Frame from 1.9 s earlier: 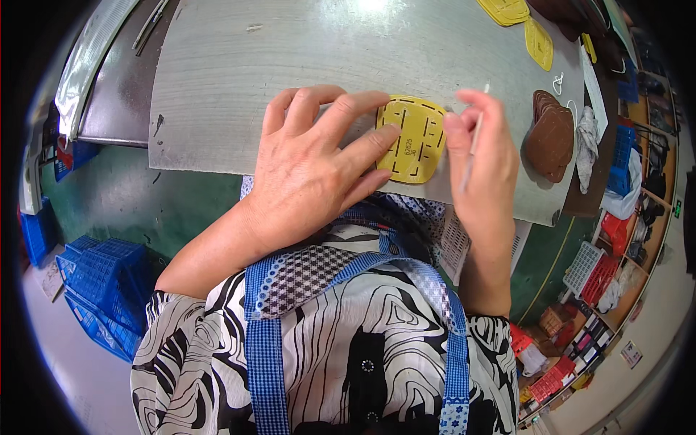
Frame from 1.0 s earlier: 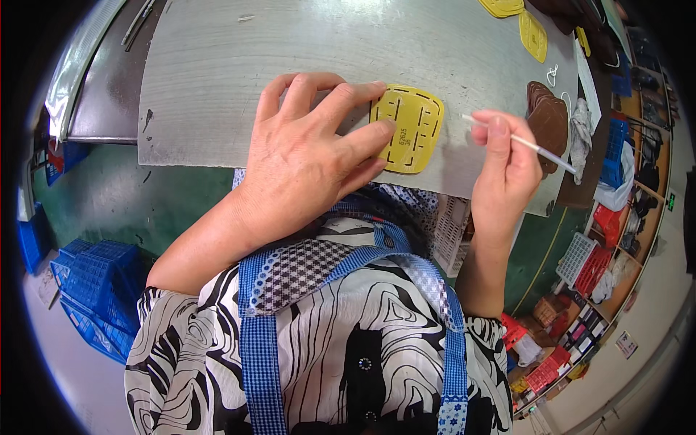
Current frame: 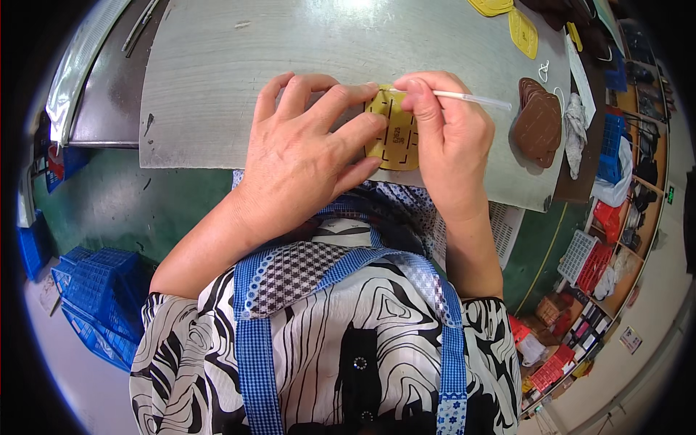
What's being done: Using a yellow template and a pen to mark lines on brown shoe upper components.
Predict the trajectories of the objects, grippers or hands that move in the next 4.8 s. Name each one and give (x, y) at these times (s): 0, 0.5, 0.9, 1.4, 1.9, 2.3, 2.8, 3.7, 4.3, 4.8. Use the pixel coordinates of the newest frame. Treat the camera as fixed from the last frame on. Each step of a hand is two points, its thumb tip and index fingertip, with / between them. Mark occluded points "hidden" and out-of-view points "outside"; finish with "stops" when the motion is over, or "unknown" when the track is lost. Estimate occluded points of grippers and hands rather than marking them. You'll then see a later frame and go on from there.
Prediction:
yellow slotted template: (396, 128) (398, 126) (393, 126) (398, 125) (398, 126) (398, 125) (398, 127) (506, 119) (418, 136) (408, 130)
thin white marking pen: (450, 96) (486, 157) (450, 113) (467, 125) (472, 171) (468, 160) (482, 131) (538, 160) (489, 143) (474, 132)
left hand: (364, 157)/(375, 126) (362, 156)/(375, 122) (364, 156)/(373, 104) (366, 156)/(372, 105) (361, 155)/(374, 105) (357, 151)/(390, 119) (358, 155)/(392, 122) (338, 40)/outside (363, 160)/(393, 132) (372, 165)/(390, 121)
right hand: (413, 82)/(407, 91) (456, 139)/(444, 146) (402, 97)/(402, 101) (417, 107)/(411, 113) (428, 154)/(417, 158) (431, 136)/(426, 140) (447, 109)/(437, 112) (527, 119)/(530, 120) (449, 113)/(449, 104) (438, 106)/(444, 99)

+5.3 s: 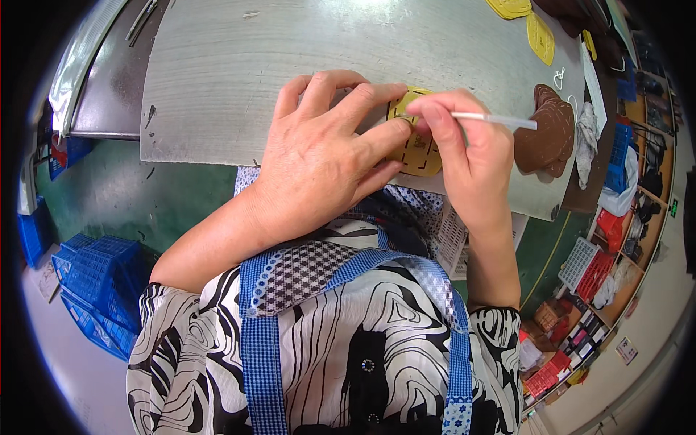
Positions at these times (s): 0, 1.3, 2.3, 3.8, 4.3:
yellow slotted template: (418, 133) (420, 128) (422, 129) (429, 134) (488, 145)
thin white marking pen: (470, 116) (458, 185) (502, 135) (493, 142) (548, 168)
left hand: (382, 161)/(399, 132) (381, 156)/(391, 111) (380, 155)/(421, 127) (392, 119)/(428, 70) (378, 209)/(412, 157)
right hand: (425, 103)/(416, 110) (416, 162)/(419, 161) (472, 112)/(459, 117) (471, 120)/(482, 109) (525, 138)/(528, 131)

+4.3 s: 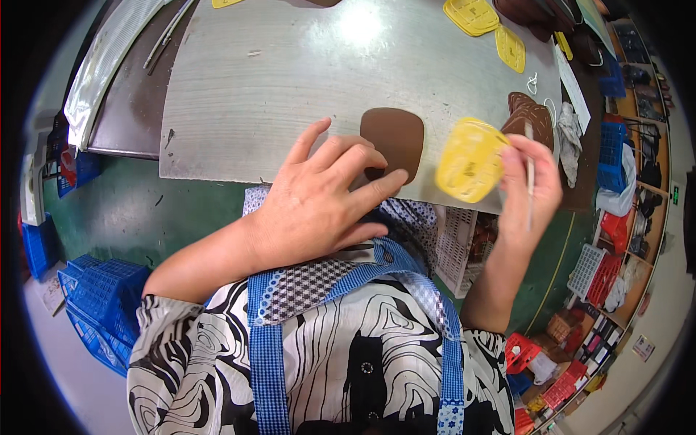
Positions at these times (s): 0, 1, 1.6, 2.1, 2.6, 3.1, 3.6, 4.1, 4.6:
yellow slotted template: (472, 160) (396, 154) (399, 153) (399, 152) (401, 150) (399, 150) (401, 151) (397, 150) hidden
thin white marking pen: (530, 174) (447, 145) (445, 114) (491, 164) (431, 196) (448, 161) (474, 145) (489, 173) (464, 206)
left hand: (373, 225)/(400, 176) (368, 187)/(382, 145) (364, 182)/(378, 152) (367, 179)/(378, 149) (368, 178)/(369, 137) (368, 179)/(373, 134) (365, 180)/(392, 143) (360, 176)/(393, 144) unknown
right hand: (505, 149)/(508, 142) (420, 132)/(434, 119) (418, 103)/(412, 113) (455, 143)/(441, 149) (391, 173)/(397, 176) (404, 146)/(405, 152) (445, 129)/(434, 135) (451, 153)/(440, 161) (426, 188)/(423, 192)

